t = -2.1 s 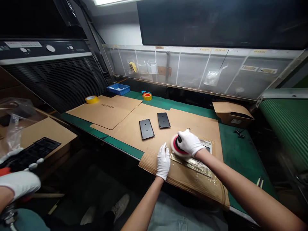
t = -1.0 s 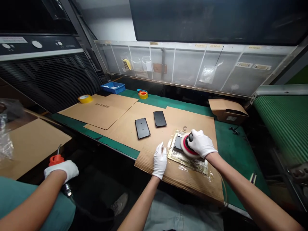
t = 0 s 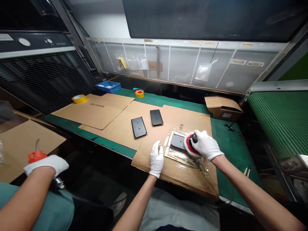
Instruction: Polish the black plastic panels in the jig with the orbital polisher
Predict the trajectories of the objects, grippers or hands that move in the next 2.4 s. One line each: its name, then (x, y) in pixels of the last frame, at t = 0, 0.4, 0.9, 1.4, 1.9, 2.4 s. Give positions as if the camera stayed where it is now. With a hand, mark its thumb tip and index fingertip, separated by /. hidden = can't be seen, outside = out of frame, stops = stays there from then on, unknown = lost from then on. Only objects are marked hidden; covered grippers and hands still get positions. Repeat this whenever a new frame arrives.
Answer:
orbital polisher with red and white pad: (193, 144) (182, 146) (178, 134) (199, 140) (179, 135) (192, 147)
right hand: (192, 142)/(195, 141) (183, 142)/(183, 139) (176, 131)/(176, 127) (198, 136)/(199, 133) (177, 131)/(177, 126) (191, 142)/(192, 136)

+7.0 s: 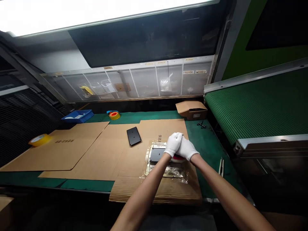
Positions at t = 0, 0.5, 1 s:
orbital polisher with red and white pad: (179, 153) (164, 163) (178, 169)
left hand: (180, 137)/(185, 140) (163, 141)/(167, 142) (177, 151)/(182, 149)
right hand: (175, 152)/(176, 141) (162, 152)/(162, 145) unknown

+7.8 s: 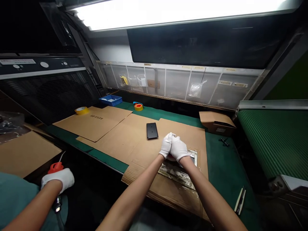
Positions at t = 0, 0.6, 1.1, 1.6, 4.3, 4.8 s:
orbital polisher with red and white pad: (173, 154) (182, 172) (190, 175) (208, 159) (214, 163) (214, 163)
black plastic panel: (174, 158) (174, 158) (174, 158) (180, 161) (134, 134) (134, 134)
black plastic panel: hidden hidden hidden hidden (163, 169) (158, 194)
metal utility knife: (240, 201) (240, 201) (240, 201) (240, 201) (240, 201) (230, 218)
left hand: (170, 137)/(175, 140) (181, 149)/(186, 152) (193, 153)/(199, 157) (171, 163)/(173, 159) (165, 165)/(173, 163) (155, 190)/(160, 192)
right hand: (172, 145)/(171, 141) (180, 162)/(179, 152) (191, 169)/(191, 158) (206, 153)/(214, 147) (198, 186)/(202, 166) unknown

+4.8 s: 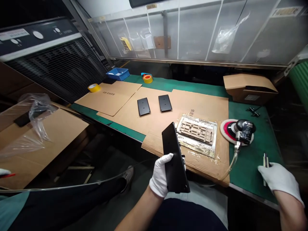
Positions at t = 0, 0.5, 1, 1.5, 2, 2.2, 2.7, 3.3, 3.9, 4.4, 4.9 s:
black plastic panel: (175, 158) (173, 197) (179, 213) (178, 213) (178, 213) (179, 213) (179, 212) (181, 204) (184, 209) (185, 211) (186, 212)
metal utility knife: (252, 183) (237, 193) (209, 215) (211, 225) (209, 220) (211, 224) outside (251, 175) (216, 209) (213, 213) (214, 217)
left hand: (172, 155)/(177, 157) (170, 187)/(179, 189) (179, 211)/(182, 218) (178, 209)/(180, 221) (178, 210)/(182, 219) (179, 210)/(182, 219) (178, 206)/(182, 213) (179, 191)/(186, 200) (183, 198)/(189, 203) (185, 200)/(189, 207) (185, 202)/(190, 211)

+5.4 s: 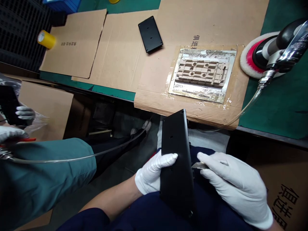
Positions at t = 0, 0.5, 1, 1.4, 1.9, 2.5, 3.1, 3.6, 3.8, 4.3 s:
black plastic panel: (177, 164) (178, 160) (179, 160) (179, 160) (179, 160) (178, 157) (178, 155) (170, 115) (192, 68) (196, 70)
metal utility knife: (209, 166) (213, 152) (210, 151) (210, 149) (210, 152) (216, 167) (273, 117) (266, 108) stops
left hand: (176, 157)/(184, 160) (176, 153)/(184, 155) (177, 154)/(184, 154) (178, 154)/(184, 153) (178, 154)/(185, 155) (177, 151)/(183, 154) (177, 147)/(182, 147) (177, 121)/(178, 117) (185, 79)/(190, 53) (205, 84)/(215, 60)
right hand: (205, 170)/(200, 156) (204, 156)/(201, 144) (201, 156)/(197, 144) (201, 153)/(198, 141) (201, 157)/(197, 143) (203, 171)/(198, 160) (259, 118)/(276, 104) (248, 115)/(274, 102) (252, 110)/(276, 99) (272, 101)/(296, 91)

